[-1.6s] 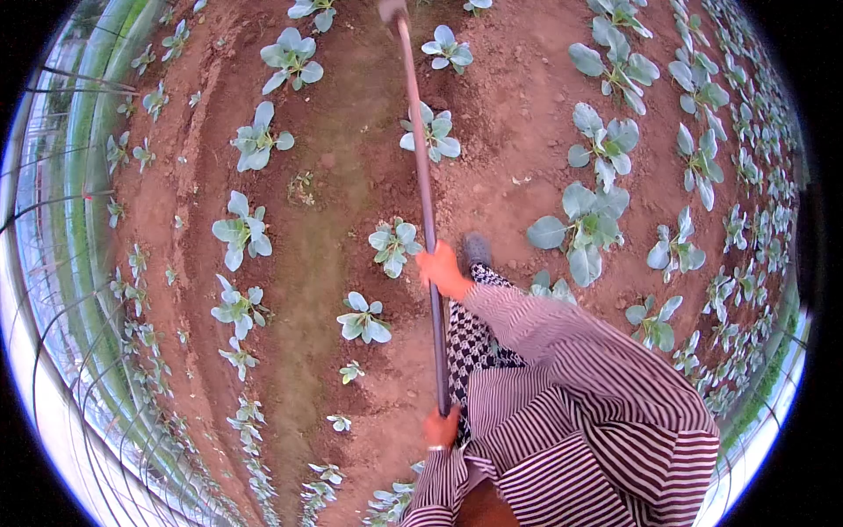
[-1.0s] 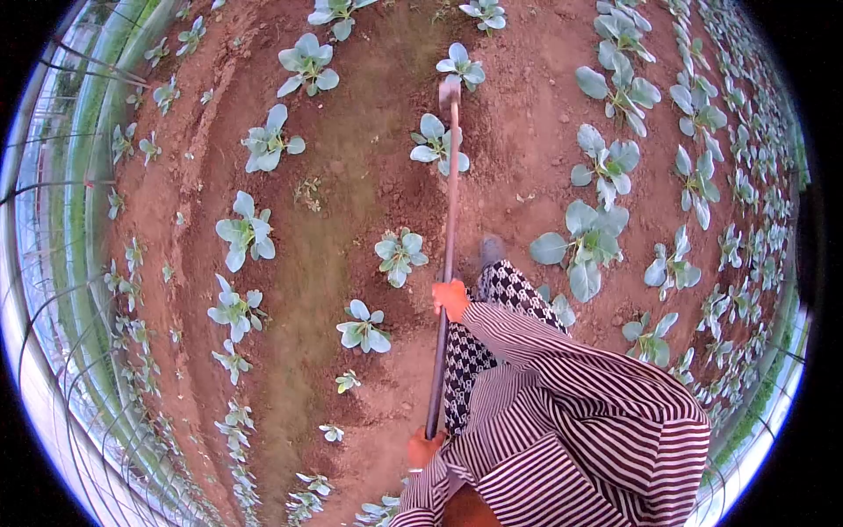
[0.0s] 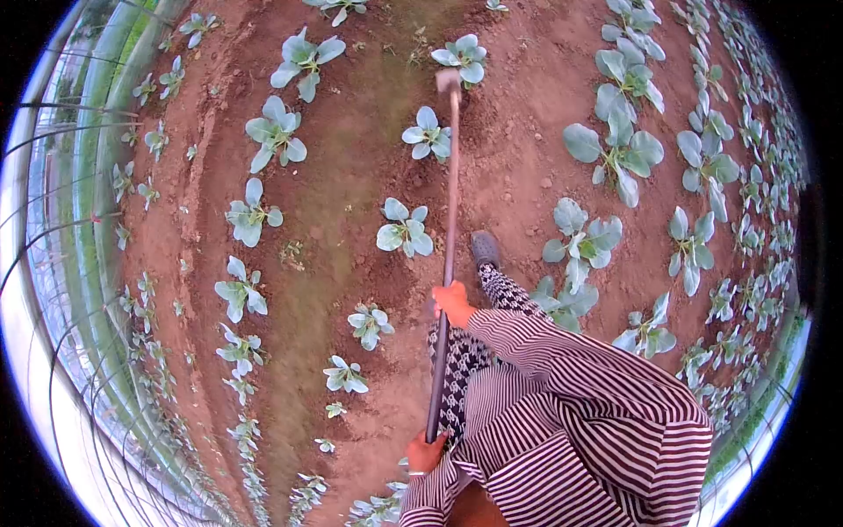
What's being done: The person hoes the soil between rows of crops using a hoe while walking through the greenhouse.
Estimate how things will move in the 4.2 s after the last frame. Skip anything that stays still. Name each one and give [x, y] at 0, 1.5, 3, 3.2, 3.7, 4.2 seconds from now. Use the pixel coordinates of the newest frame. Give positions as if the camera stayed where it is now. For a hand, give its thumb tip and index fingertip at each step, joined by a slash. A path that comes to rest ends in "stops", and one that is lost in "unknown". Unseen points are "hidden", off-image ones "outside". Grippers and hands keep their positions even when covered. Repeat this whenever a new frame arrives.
long-handled hoe: [449, 250] [515, 99] outside [547, 4] outside outside
left hand: [445, 433]/[434, 437] [561, 264]/[542, 280] [593, 67]/[584, 83] [615, 73]/[606, 88] [600, 33]/[588, 43] [587, 49]/[575, 61]
right hand: [432, 289]/[441, 292] [505, 135]/[509, 140] [529, 14]/[533, 22] [541, 24]/[546, 28] outside outside

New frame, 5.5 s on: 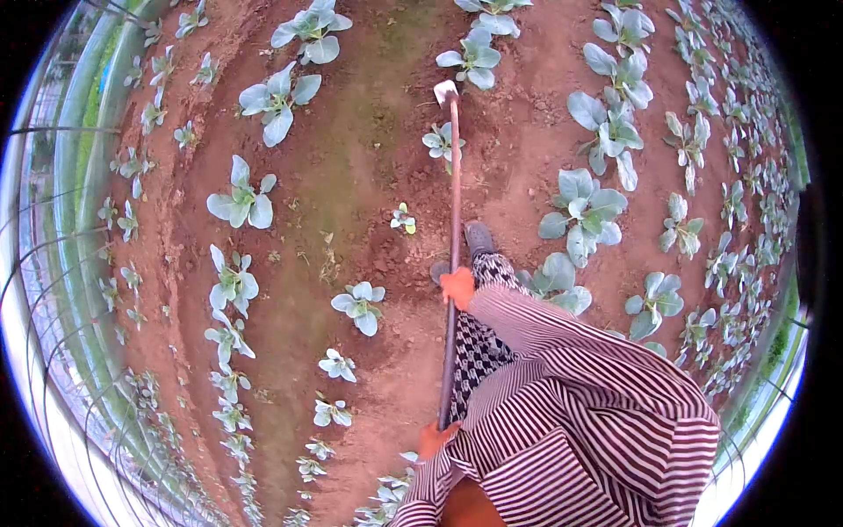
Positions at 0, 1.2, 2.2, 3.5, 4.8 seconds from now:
long-handled hoe: [456, 246] [507, 85] outside outside outside
left hand: [458, 422]/[445, 428] [572, 273]/[555, 288] [572, 94]/[565, 107] [624, 73]/[611, 81] outside
right hand: [444, 278]/[448, 283] [501, 118]/[507, 123] outside [545, 10]/[549, 14] outside

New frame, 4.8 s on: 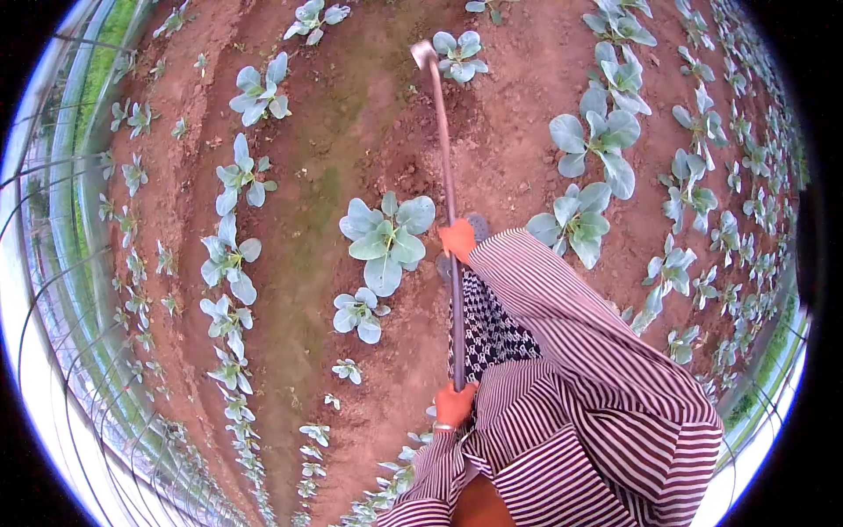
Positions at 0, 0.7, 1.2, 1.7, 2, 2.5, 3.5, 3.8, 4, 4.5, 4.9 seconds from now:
long-handled hoe: [450, 211] [449, 71] [506, 106] [508, 92] [492, 82] outside [544, 2] outside outside outside outside
left hand: [474, 387]/[461, 392] [491, 294]/[479, 307] [555, 317]/[533, 322] [560, 259]/[544, 273] [536, 292]/[515, 299] [597, 63]/[587, 76] [618, 96]/[604, 110] [595, 15]/[586, 24] outside outside outside
right hand: [442, 233]/[447, 244] [443, 102]/[448, 107] [496, 135]/[502, 143] [496, 121]/[503, 125] [481, 116]/[485, 121] outside [539, 16]/[544, 20] outside outside outside outside

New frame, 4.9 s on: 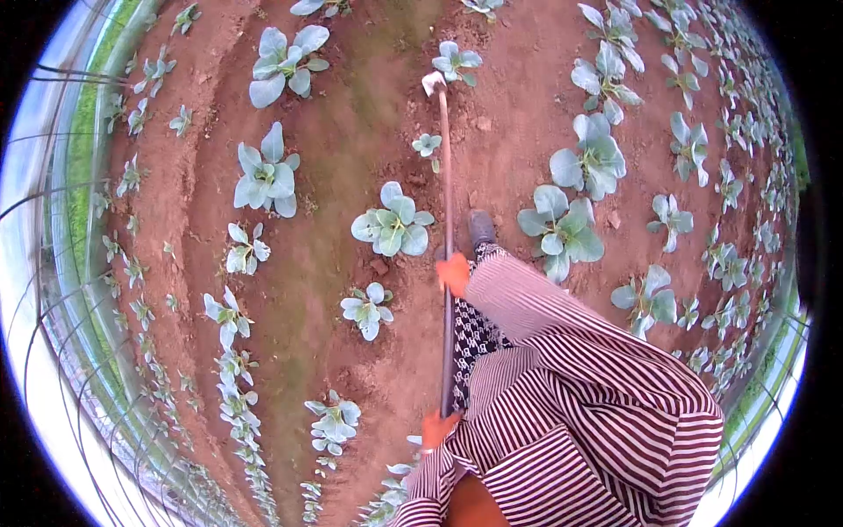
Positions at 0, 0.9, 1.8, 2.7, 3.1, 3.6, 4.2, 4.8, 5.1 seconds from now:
long-handled hoe: [449, 240] [499, 94] [493, 108] outside outside outside outside hidden hidden
left hand: [459, 412]/[448, 413] [540, 244]/[527, 262] [535, 272]/[515, 286] [604, 69]/[593, 83] [587, 67]/[578, 82] [586, 84]/[571, 98] [549, 1]/[535, 9] unknown
right hand: [441, 265]/[445, 274] [484, 106]/[488, 116] [484, 141]/[489, 144] [522, 17]/[526, 22] outside [511, 15]/[515, 18] outside unknown

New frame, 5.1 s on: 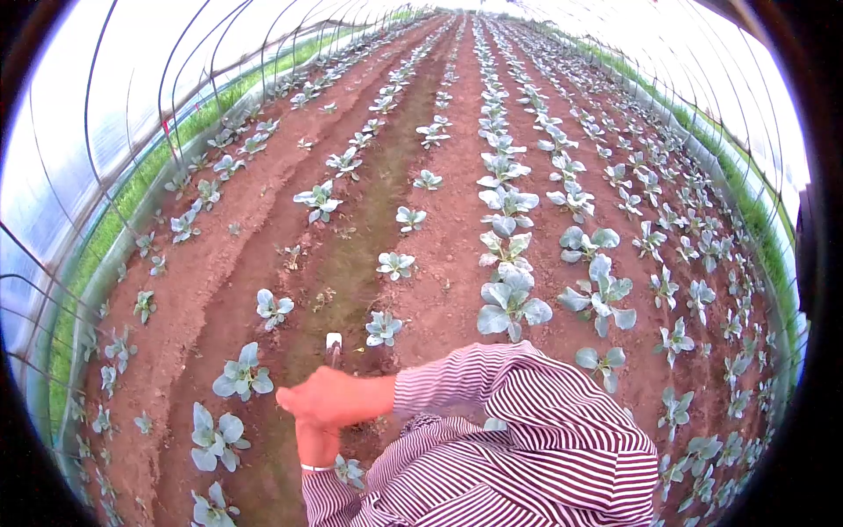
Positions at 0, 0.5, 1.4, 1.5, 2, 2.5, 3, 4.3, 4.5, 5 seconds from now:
long-handled hoe: [333, 365] [309, 310] [261, 319] [261, 318] [262, 309] [254, 337] hidden [280, 354] [307, 362] [337, 384]
left hand: [331, 410]/[319, 392] [338, 495]/[336, 500] [440, 517]/[446, 510] [438, 516]/[443, 509] [416, 524]/[420, 516] [348, 523]/[351, 521] [232, 484]/[194, 492] [263, 351]/[255, 341] [282, 395]/[278, 383] [374, 494]/[359, 498]
right hand: [301, 412]/[295, 399] [288, 250]/[285, 251] [176, 255]/[181, 253] [174, 257]/[179, 255] [179, 252]/[183, 249] [172, 288]/[178, 282] [199, 474]/[199, 472] [280, 367]/[277, 339] [309, 374]/[317, 377] [330, 406]/[336, 412]

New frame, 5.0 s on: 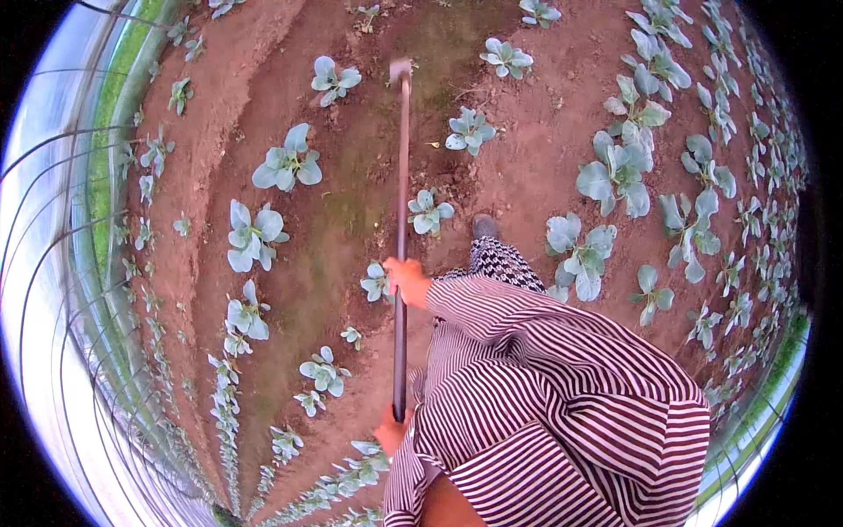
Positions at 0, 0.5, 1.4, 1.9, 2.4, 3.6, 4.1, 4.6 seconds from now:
long-handled hoe: [402, 240] [461, 176] [471, 216] [462, 176] [540, 45] [545, 79] [530, 75] outside
left hand: [410, 407]/[394, 403] [453, 332]/[439, 330] [442, 358]/[430, 349] [425, 359]/[412, 353] [539, 201]/[526, 199] [556, 214]/[540, 206] [515, 250]/[499, 247] [602, 48]/[596, 49]
right hand: [385, 261]/[391, 270] [448, 187]/[451, 201] [453, 230]/[455, 240] [435, 220]/[441, 226] [523, 62]/[524, 73] [527, 109]/[535, 115] [509, 110]/[512, 120] outside

